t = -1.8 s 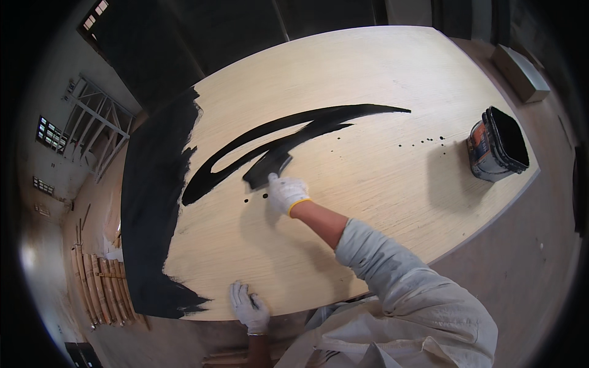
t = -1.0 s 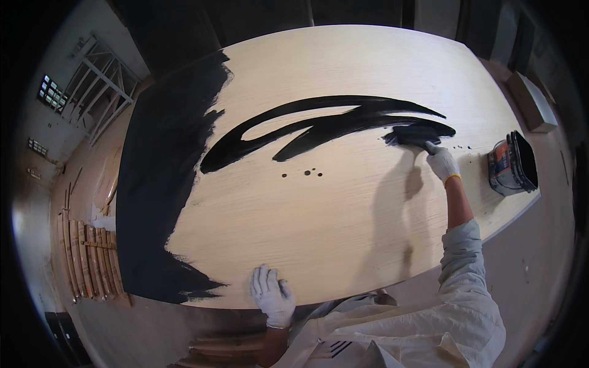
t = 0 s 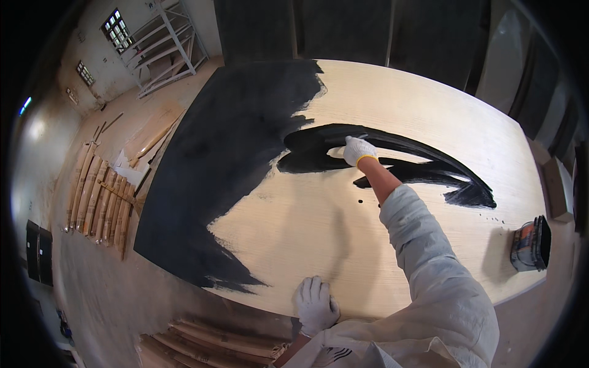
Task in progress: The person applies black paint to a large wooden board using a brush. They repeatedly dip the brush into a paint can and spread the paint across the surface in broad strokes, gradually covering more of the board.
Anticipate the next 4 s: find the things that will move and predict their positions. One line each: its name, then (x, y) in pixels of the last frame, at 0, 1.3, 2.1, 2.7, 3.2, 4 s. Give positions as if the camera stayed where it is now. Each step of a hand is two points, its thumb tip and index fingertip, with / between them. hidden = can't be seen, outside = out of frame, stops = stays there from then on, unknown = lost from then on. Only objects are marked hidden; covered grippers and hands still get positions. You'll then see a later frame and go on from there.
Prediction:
wide black paint spreader: (339, 136) (495, 186) (436, 177) (429, 201) (381, 178) (310, 172)
left hand: (332, 297)/(326, 283) (319, 295)/(316, 282) (320, 295)/(316, 283) (329, 297)/(324, 284) (335, 298)/(329, 284) (336, 299)/(332, 284)
right hand: (346, 149)/(345, 143) (493, 193)/(493, 192) (440, 199)/(439, 188) (447, 221)/(445, 208) (391, 200)/(390, 185) (330, 193)/(323, 179)

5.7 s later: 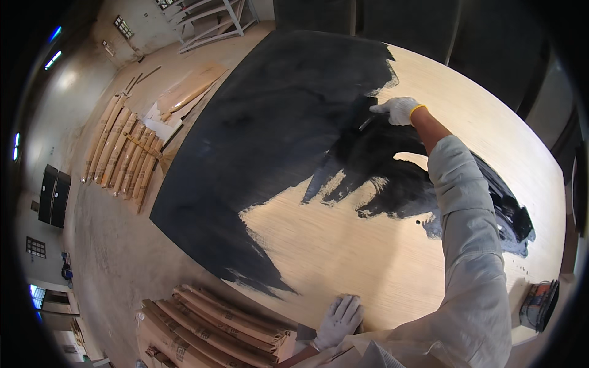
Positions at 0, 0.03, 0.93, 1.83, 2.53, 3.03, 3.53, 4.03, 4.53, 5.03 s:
wide black paint spreader: (362, 113) (362, 112) (398, 135) (444, 146) (417, 173) (311, 194) (368, 175) (327, 201) (347, 215) (453, 184)
right hand: (396, 118)/(373, 108) (395, 118)/(372, 108) (429, 148)/(409, 135) (452, 166)/(439, 148) (442, 189)/(432, 168) (356, 197)/(334, 182) (388, 197)/(375, 177) (365, 206)/(352, 190) (389, 222)/(373, 206) (453, 200)/(451, 185)

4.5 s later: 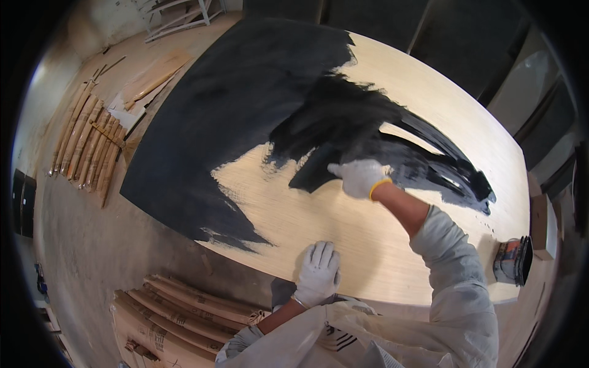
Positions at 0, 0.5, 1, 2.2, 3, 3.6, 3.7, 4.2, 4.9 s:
wide black paint spreader: (315, 169) (411, 146) (394, 135) (421, 149) (483, 184) (461, 155) (477, 162) (493, 186) (486, 194)
left hand: (338, 270)/(338, 254) (335, 271)/(336, 254) (332, 269)/(333, 254) (323, 267)/(324, 253) (319, 262)/(319, 248) (311, 268)/(311, 254) (312, 266)/(312, 253) (322, 267)/(319, 253) (317, 266)/(315, 255)
right hand: (354, 172)/(338, 161) (412, 159)/(410, 148) (398, 148)/(398, 149) (430, 169)/(427, 162) (484, 196)/(483, 190) (469, 167)/(467, 166) (474, 169)/(472, 168) (490, 193)/(487, 193) (494, 209)/(491, 206)

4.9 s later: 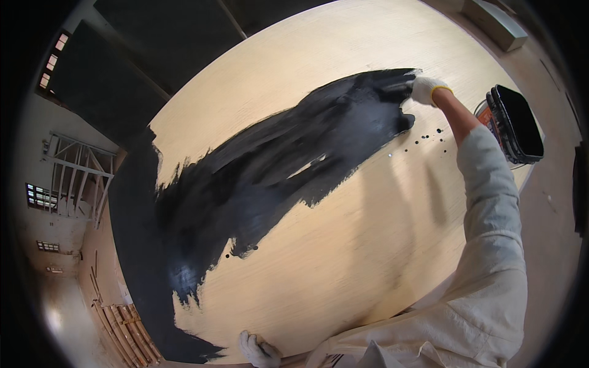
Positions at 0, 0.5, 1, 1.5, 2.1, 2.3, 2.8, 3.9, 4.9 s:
wide black paint spreader: (396, 90) (433, 104) (427, 92) (427, 81) (428, 115) (420, 122) (417, 116) (426, 86) (309, 111)
right hand: (422, 97)/(418, 94) (452, 119)/(444, 111) (450, 103)/(449, 99) (438, 89)/(431, 86) (461, 122)/(443, 111) (457, 128)/(439, 115) (457, 126)/(439, 114) (445, 89)/(437, 88) (338, 116)/(324, 104)

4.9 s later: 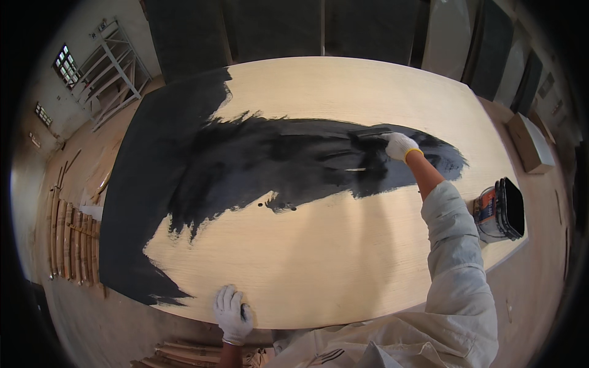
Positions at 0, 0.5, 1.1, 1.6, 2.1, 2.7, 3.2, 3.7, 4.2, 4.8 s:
wide black paint spreader: (372, 136) (364, 125) (363, 126) (338, 123) (368, 128) (341, 125) (340, 153) (354, 177) (348, 176) (264, 212)
left hand: (246, 307)/(240, 296) (246, 307)/(240, 294) (245, 308)/(239, 297) (242, 310)/(237, 298) (243, 308)/(238, 296) (246, 307)/(241, 295) (246, 305)/(241, 292) (246, 304)/(240, 291) (254, 305)/(245, 292) (266, 313)/(262, 300)
right hand: (391, 150)/(383, 138) (381, 131)/(380, 128) (384, 127)/(383, 127) (355, 131)/(356, 131) (391, 133)/(391, 132) (360, 127)/(361, 126) (361, 159)/(359, 158) (376, 182)/(376, 180) (362, 187)/(366, 183) (286, 225)/(288, 214)

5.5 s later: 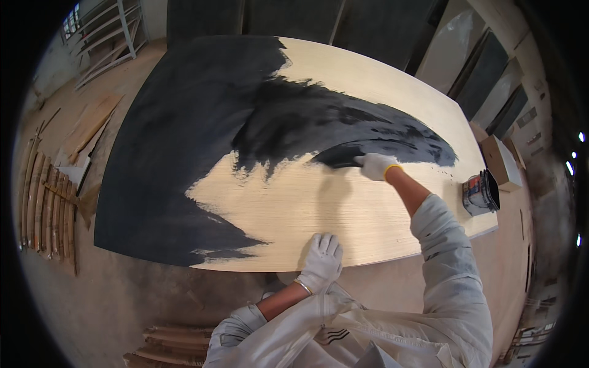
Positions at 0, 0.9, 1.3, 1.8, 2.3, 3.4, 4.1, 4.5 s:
wide black paint spreader: (339, 156) (298, 166) (318, 161) (277, 175) (423, 163) (425, 179) (496, 188) (495, 194)
left hand: (339, 262)/(337, 248) (343, 262)/(341, 246) (339, 259)/(337, 248) (332, 260)/(332, 248) (312, 247)/(315, 237) (308, 243)/(303, 236) (472, 193)/(462, 193) (484, 193)/(476, 196)
right hand: (359, 169)/(349, 162) (325, 176)/(317, 171) (343, 175)/(332, 166) (293, 193)/(290, 186) (419, 168)/(420, 167) (438, 200)/(431, 184) (500, 209)/(502, 197) (500, 209)/(499, 201)

